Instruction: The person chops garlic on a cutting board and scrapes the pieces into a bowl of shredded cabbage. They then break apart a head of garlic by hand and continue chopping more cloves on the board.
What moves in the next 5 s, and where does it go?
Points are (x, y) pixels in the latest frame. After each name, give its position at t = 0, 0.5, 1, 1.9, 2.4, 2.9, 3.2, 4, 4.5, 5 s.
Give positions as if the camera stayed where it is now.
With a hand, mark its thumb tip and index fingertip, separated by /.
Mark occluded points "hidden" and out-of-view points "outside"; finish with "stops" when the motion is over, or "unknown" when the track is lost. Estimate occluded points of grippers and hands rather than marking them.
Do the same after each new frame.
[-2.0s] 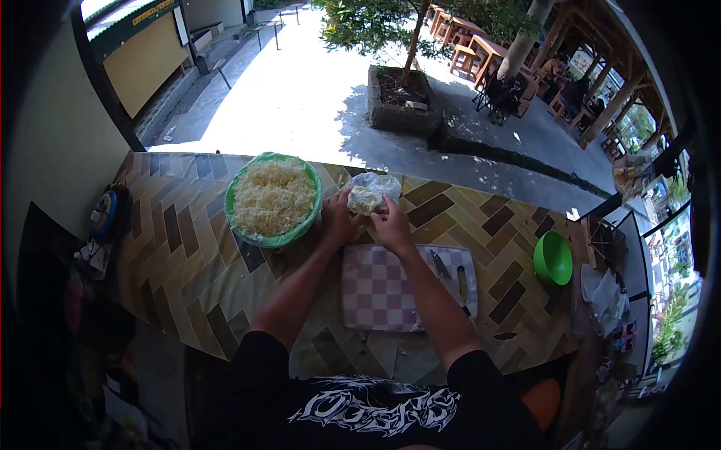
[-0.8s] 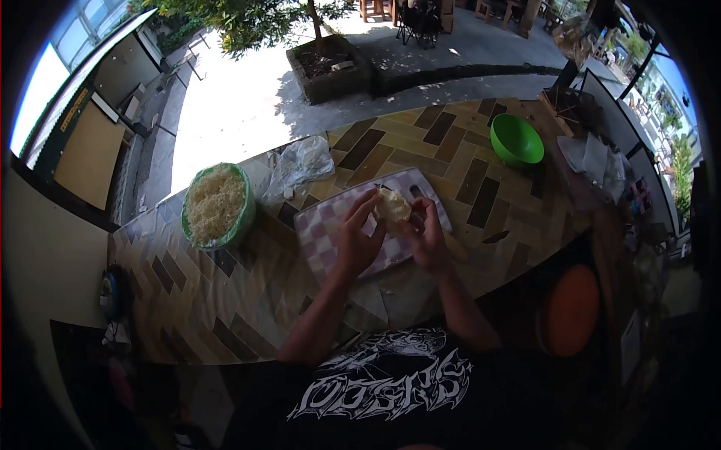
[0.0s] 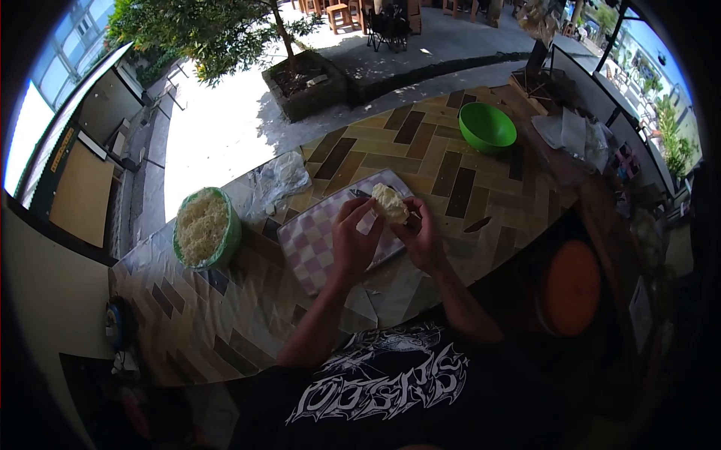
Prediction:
pale cabbage chunk: (390, 205) (383, 212) (382, 211) (376, 192) (367, 205) (357, 211) (353, 219) (367, 216) (341, 193) (273, 182)
pale cabbage leaf: hidden hidden hidden hidden hidden hidden hidden (333, 228) (280, 240) (292, 256)
left hand: (379, 218)/(373, 199) (369, 211)/(369, 208) (369, 225)/(371, 220) (367, 208)/(367, 202) (359, 219)/(358, 215) (347, 226)/(347, 220) (339, 233)/(341, 220) (340, 228)/(344, 218) (281, 229)/(281, 222) (284, 248)/(279, 241)
right hand: (390, 225)/(401, 200) (393, 212)/(395, 204) (385, 205)/(385, 200) (394, 195)/(395, 182) (386, 198)/(382, 187) (362, 208)/(356, 214) (355, 213)/(349, 217) (372, 223)/(357, 199) (336, 210)/(334, 173) (274, 198)/(266, 170)

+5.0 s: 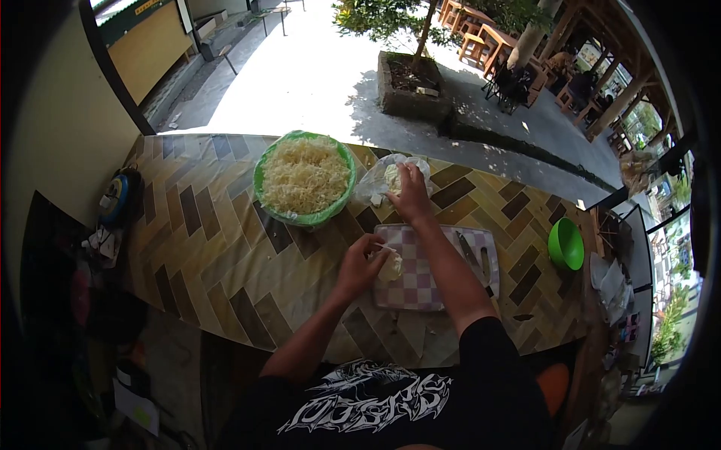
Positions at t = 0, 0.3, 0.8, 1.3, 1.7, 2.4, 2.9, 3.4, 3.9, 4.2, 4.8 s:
pale cabbage leaf: (389, 264) (392, 260) (430, 270) (438, 285) (439, 273) (439, 273) (444, 272) (421, 277) (441, 272) (442, 271) (423, 272)
kitchen knife: (472, 258) (472, 258) (472, 258) (485, 291) (474, 298) (458, 301) (448, 278) (464, 299) (472, 296) (480, 296) (465, 297)
left hand: (388, 253)/(382, 242) (389, 253)/(385, 240) (424, 272)/(426, 262) (427, 294)/(435, 280) (430, 281)/(433, 272) (432, 285)/(432, 280) (429, 280)/(426, 273) (418, 281)/(422, 267) (438, 282)/(439, 263) (442, 282)/(445, 263) (422, 278)/(426, 261)
right hand: (387, 193)/(398, 164) (395, 209)/(410, 177) (477, 304)/(495, 288) (470, 311)/(481, 299) (456, 321)/(465, 297) (444, 336)/(448, 308) (433, 310)/(439, 281) (450, 320)/(463, 294) (457, 313)/(468, 292) (464, 315)/(472, 297) (451, 317)/(456, 302)

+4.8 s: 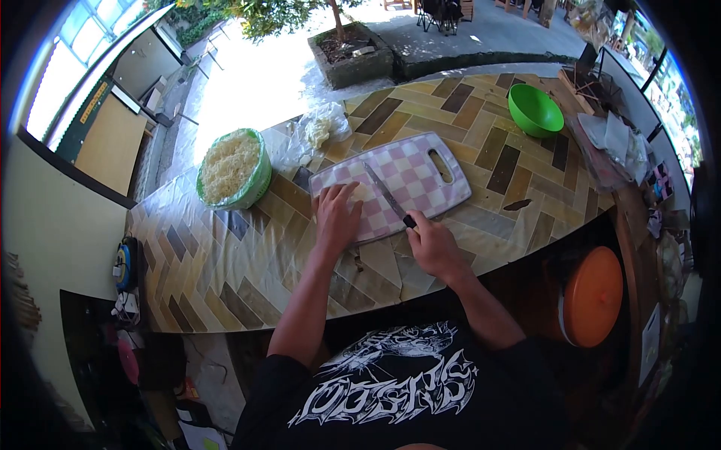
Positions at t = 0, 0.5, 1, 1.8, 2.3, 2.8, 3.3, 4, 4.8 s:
pale cabbage leaf: (358, 197) (384, 194) (378, 196) (379, 191) (379, 191) (380, 192) (371, 190) (377, 195) (378, 195)
left hand: (360, 203)/(357, 185) (389, 202)/(384, 190) (382, 199)/(380, 184) (380, 193)/(379, 187) stops
right hand: (409, 231)/(410, 214) (419, 235)/(416, 204) (417, 234)/(413, 204) (407, 248)/(401, 216) (413, 241)/(403, 212) (407, 233)/(402, 203) (402, 239)/(398, 209) (401, 236)/(398, 206) (397, 235)/(394, 205)

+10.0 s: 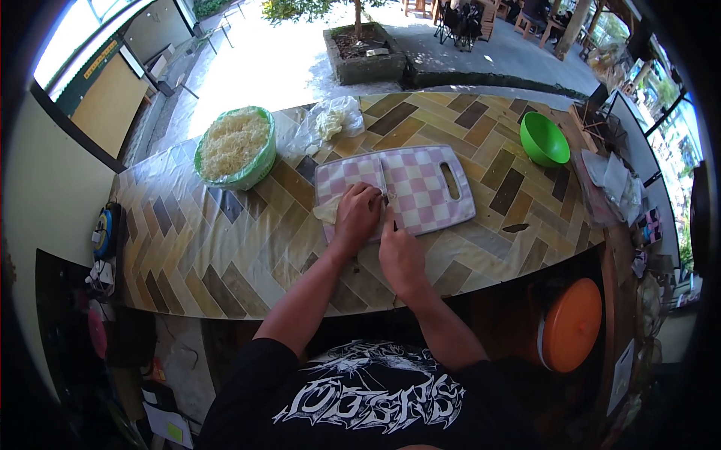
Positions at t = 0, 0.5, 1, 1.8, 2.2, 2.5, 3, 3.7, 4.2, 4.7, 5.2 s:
right hand: (390, 237)/(395, 208) (395, 236)/(399, 204) (389, 237)/(395, 207) (389, 234)/(395, 205) (389, 234)/(394, 203) (390, 238)/(395, 205) (400, 251)/(402, 217) (396, 232)/(401, 203) (394, 238)/(400, 208) (391, 237)/(399, 207) (391, 230)/(400, 200)

